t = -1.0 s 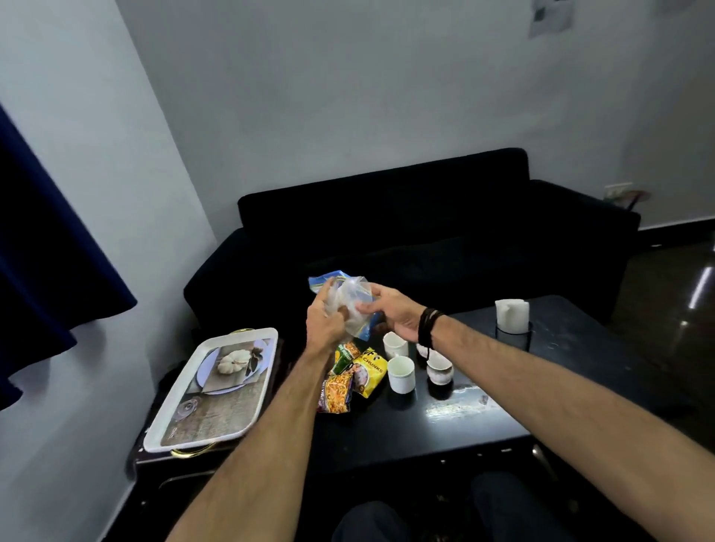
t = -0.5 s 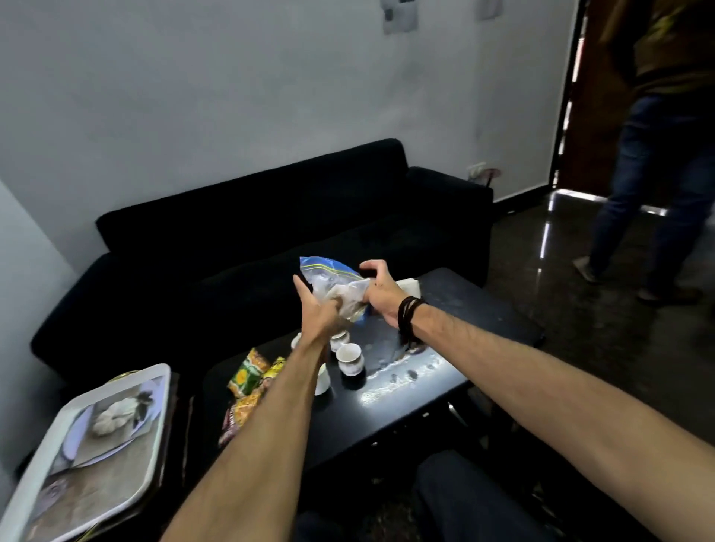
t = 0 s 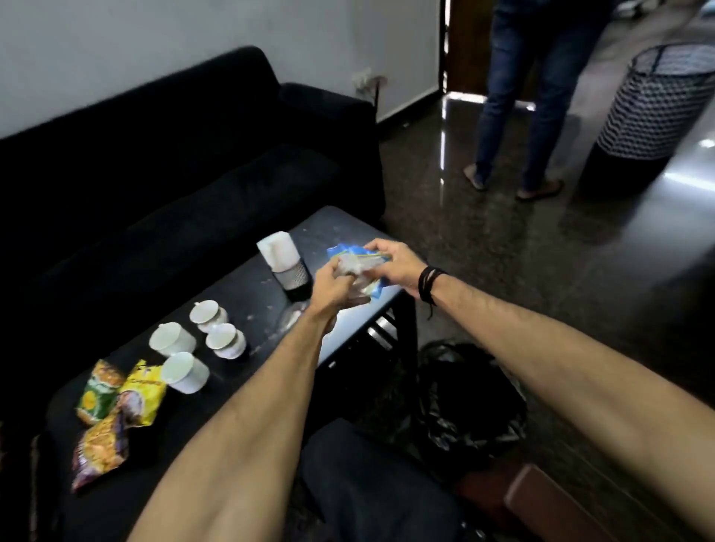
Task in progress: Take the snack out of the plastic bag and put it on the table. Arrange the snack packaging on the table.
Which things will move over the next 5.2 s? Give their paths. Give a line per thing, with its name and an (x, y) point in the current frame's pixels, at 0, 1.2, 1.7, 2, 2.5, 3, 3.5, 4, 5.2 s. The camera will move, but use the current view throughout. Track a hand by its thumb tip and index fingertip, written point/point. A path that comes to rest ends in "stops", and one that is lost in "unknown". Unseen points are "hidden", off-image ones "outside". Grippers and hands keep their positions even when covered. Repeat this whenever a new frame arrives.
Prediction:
clear plastic zip bag with blue top: (360, 268) (465, 407) (465, 407) hidden hidden hidden hidden hidden hidden
maroon and orange snack packet: (99, 449) (99, 449) (99, 449) (99, 449) (94, 449) (90, 467) stops
yellow soya chunks packet: (142, 393) (142, 393) (142, 393) (142, 393) (142, 393) (110, 412) (84, 423) (61, 437) (61, 437)
green snack packet: (99, 391) (99, 391) (99, 391) (99, 391) (99, 391) (99, 391) (99, 391) (80, 401) (94, 452)
left hand: (360, 279)/(360, 263) (413, 342)/(408, 322) (274, 335)/(262, 316) (150, 409)/(131, 396) (104, 466)/(61, 482) (97, 472)/(61, 472) (83, 494)/(59, 478) (94, 473)/(60, 474) (95, 474)/(62, 475)
right hand: (365, 281)/(362, 259) (460, 323)/(459, 307) (332, 283)/(334, 257) (214, 320)/(210, 292) (122, 446)/(101, 414) (121, 426)/(111, 398) (123, 430)/(108, 413) (89, 425)/(81, 392) (127, 470)/(116, 431)

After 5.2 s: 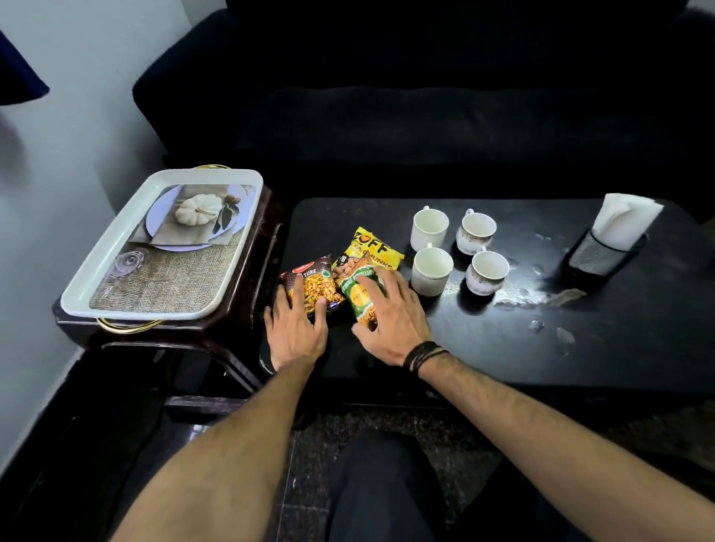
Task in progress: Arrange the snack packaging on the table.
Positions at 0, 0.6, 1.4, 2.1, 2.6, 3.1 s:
yellow soya chunks packet: (366, 256) (360, 228) (359, 228) (342, 229) stops
green snack packet: (363, 293) (365, 251) (362, 272) (370, 279) stops
left hand: (321, 299)/(297, 277) (323, 303)/(302, 276) (329, 300)/(307, 275) (332, 300)/(309, 272) (330, 301)/(311, 272) (328, 303)/(316, 276)
right hand: (356, 324)/(362, 280) (360, 272)/(360, 234) (350, 274)/(375, 243) (328, 243)/(333, 217) (327, 233)/(332, 216) (352, 295)/(366, 270)

